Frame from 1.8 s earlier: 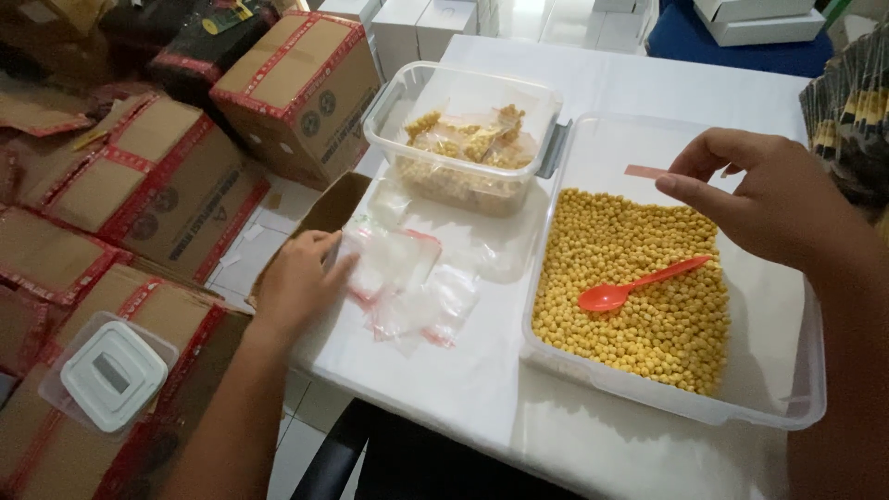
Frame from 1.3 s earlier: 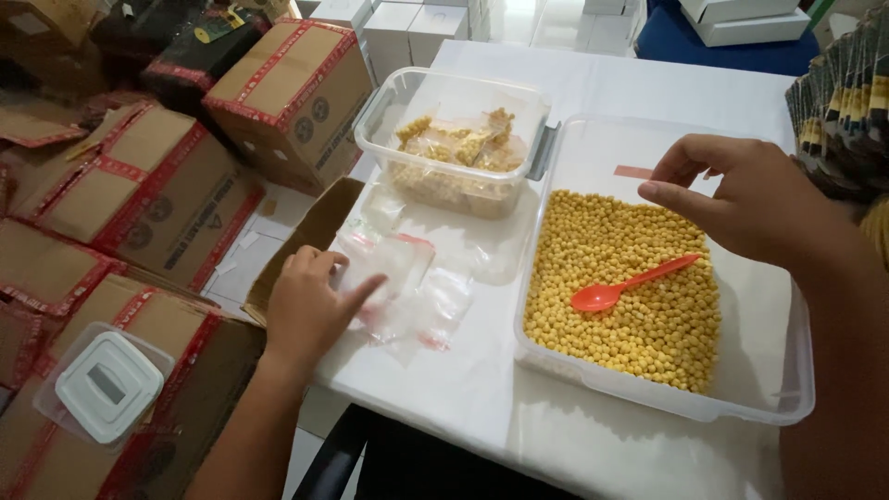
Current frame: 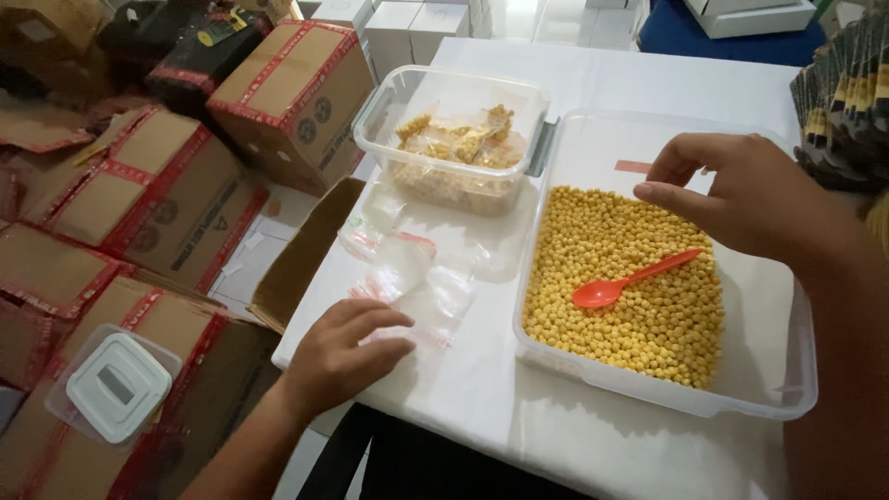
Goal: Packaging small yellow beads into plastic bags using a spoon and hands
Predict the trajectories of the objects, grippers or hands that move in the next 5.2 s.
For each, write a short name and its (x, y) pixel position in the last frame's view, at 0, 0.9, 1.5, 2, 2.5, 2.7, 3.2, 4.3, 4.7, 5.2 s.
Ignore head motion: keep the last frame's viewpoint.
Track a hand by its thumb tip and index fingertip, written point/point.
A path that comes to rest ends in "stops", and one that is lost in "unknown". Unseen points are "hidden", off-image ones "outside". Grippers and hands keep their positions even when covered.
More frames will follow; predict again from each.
small clear zip bag: hidden (677, 172) (659, 177) (662, 170) (659, 162) (659, 164) (662, 153) (680, 162) (694, 145) (691, 132)
left hand: (401, 350)/(404, 347) (687, 164)/(770, 34) (667, 174)/(717, 108) (697, 150)/(641, 182) (670, 118)/(689, 131) (668, 140)/(687, 132) (670, 119)/(685, 127) (682, 146)/(671, 163) (685, 165)/(756, 90) (699, 151)/(723, 96)
right hand: (639, 190)/(653, 199) (695, 170)/(704, 175) (673, 184)/(662, 193) (652, 152)/(660, 174) (669, 140)/(659, 162) (673, 139)/(676, 166) (683, 130)/(675, 154) (683, 152)/(684, 165) (709, 129)/(693, 158) (691, 125)/(718, 162)

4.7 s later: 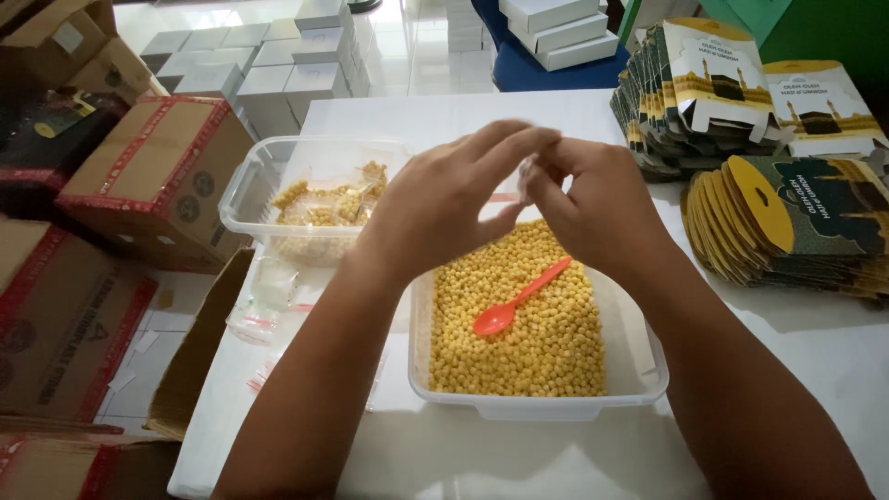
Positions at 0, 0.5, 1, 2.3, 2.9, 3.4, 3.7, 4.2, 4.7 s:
red plastic spoon: (522, 297) (522, 297) (522, 297) (491, 276) (505, 295) (594, 205) (580, 186) (575, 186) (577, 172)
small clear zip bag: (522, 183) (517, 173) (519, 175) (494, 180) (498, 186) (503, 200) stops
left hand: (521, 201)/(548, 136) (529, 186)/(529, 142) (536, 188)/(530, 153) (517, 188)/(509, 163) (519, 200)/(519, 157) (522, 215)/(527, 189) (524, 223)/(522, 197) (524, 228)/(514, 208) (518, 213)/(515, 206)
right hand: (530, 168)/(528, 191) (516, 167)/(544, 193) (519, 174)/(547, 196) (525, 270)/(510, 271) (520, 283)/(521, 293) (614, 199)/(617, 204) (600, 174)/(602, 188) (600, 171)/(612, 190) (601, 168)/(620, 176)

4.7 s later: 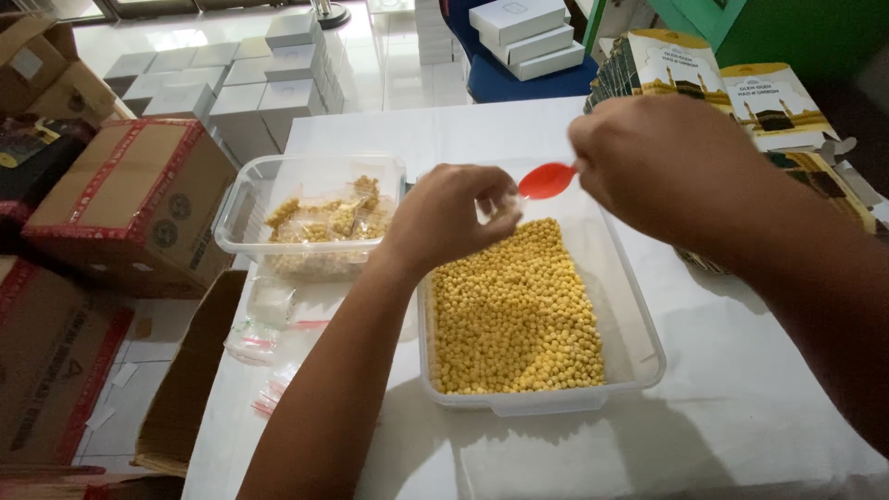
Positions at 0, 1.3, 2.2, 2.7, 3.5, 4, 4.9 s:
red plastic spoon: (571, 171) (590, 188) (567, 172) (543, 254) (547, 271) (582, 163) (573, 163)
small clear zip bag: (499, 207) (500, 200) (499, 206) (495, 187) (485, 170) (497, 194) (498, 196)
left hand: (514, 214)/(511, 208) (520, 214)/(509, 192) (516, 224)/(506, 204) (507, 163)/(504, 170) (509, 180)/(493, 166) (525, 215)/(508, 184) (527, 216)/(510, 189)
right hand: (591, 167)/(608, 173) (601, 187)/(609, 190) (583, 162)/(603, 175) (553, 245)/(564, 268) (563, 267)/(571, 273) (601, 159)/(609, 165) (586, 158)/(606, 166)

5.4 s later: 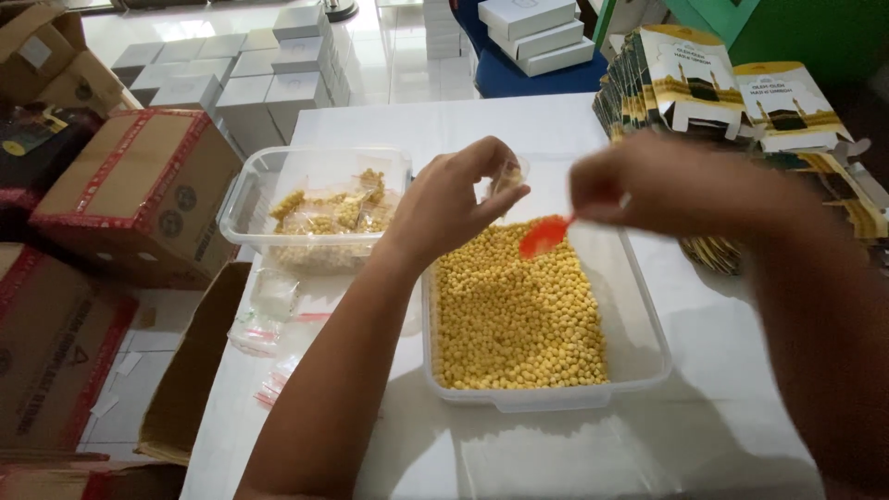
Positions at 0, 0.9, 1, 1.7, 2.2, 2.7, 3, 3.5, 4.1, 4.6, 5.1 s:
red plastic spoon: (565, 224) (518, 287) stops
small clear zip bag: (507, 182) (513, 181) (515, 185) (521, 183) (523, 193) (507, 175) (485, 142) (289, 150) hidden hidden hidden
left hand: (526, 190)/(507, 175) (514, 163)/(512, 160) (510, 154)/(509, 158) (511, 159)/(508, 162) (517, 171)/(509, 170) (518, 168)/(500, 150) (502, 157)/(483, 112) (306, 143)/(274, 110) (312, 378)/(302, 362) (317, 427)/(321, 417) (306, 401)/(305, 405)
right hand: (585, 222)/(595, 231) (535, 167)/(540, 176) (537, 164)/(541, 175) (523, 158)/(527, 161) (518, 169)/(530, 169) (530, 158)/(535, 164) (520, 156)/(534, 167) (506, 185)/(530, 187) stops

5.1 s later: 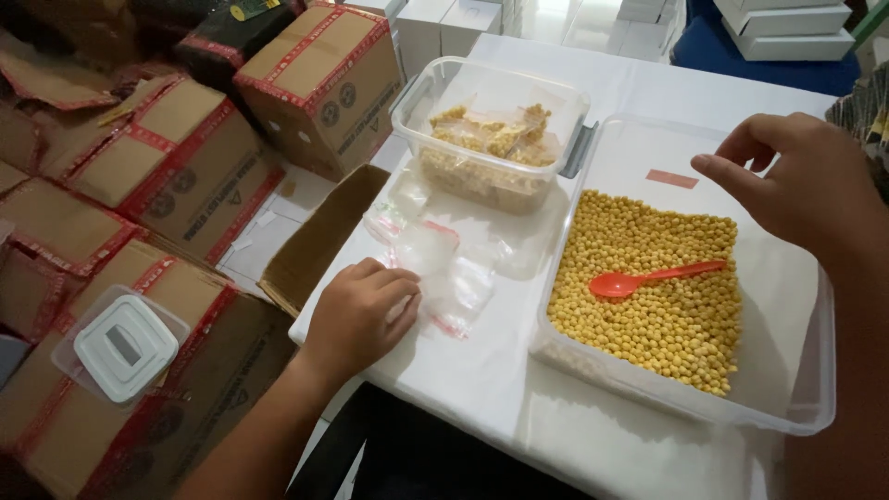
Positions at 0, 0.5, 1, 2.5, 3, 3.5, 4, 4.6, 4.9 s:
small clear zip bag: (400, 304) (404, 294) (629, 163) (752, 161) (736, 151) (748, 144) (787, 130) (783, 120) (779, 141)
left hand: (415, 293)/(413, 296) (401, 263)/(403, 271) (630, 168)/(628, 168) (800, 134)/(725, 158) (754, 115)/(717, 149) (737, 144)/(699, 152) (775, 166)/(836, 83) (794, 153)/(824, 75) (792, 164)/(807, 104)
right hand: (697, 164)/(725, 176) (695, 163)/(724, 178) (790, 107)/(794, 131) (750, 136)/(754, 167) (744, 136)/(734, 160) (764, 152)/(782, 178) (811, 132)/(796, 159) (806, 123)/(799, 124) (797, 124)/(813, 158)

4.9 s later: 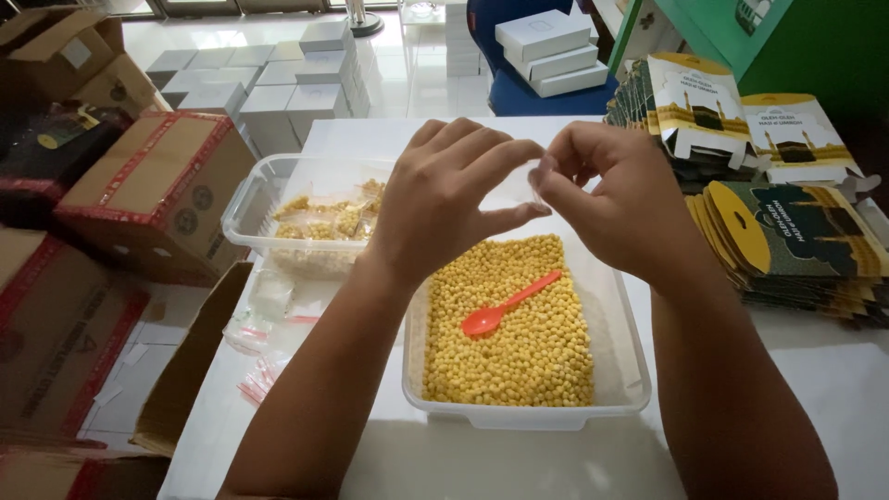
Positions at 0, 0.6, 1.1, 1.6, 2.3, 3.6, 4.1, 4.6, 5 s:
red plastic spoon: (510, 303) (510, 303) (510, 303) (510, 303) (510, 303) (510, 303) (516, 331) (510, 306) (501, 323)
small clear zip bag: (528, 187) (529, 197) (536, 198) (533, 194) (511, 188) (505, 191) (502, 202) stops
left hand: (547, 201)/(530, 160) (560, 208)/(543, 165) (554, 220)/(550, 162) (547, 222)/(548, 171) (528, 215)/(525, 134) (526, 211)/(519, 171) (526, 223)/(516, 182) stops
right hand: (534, 173)/(554, 195) (533, 187)/(549, 209) (544, 184)/(552, 208) (536, 175)/(546, 208) (527, 178)/(556, 203) (535, 269)/(532, 269) (528, 314)/(535, 314) (522, 293)/(525, 297) (510, 309)/(517, 316)

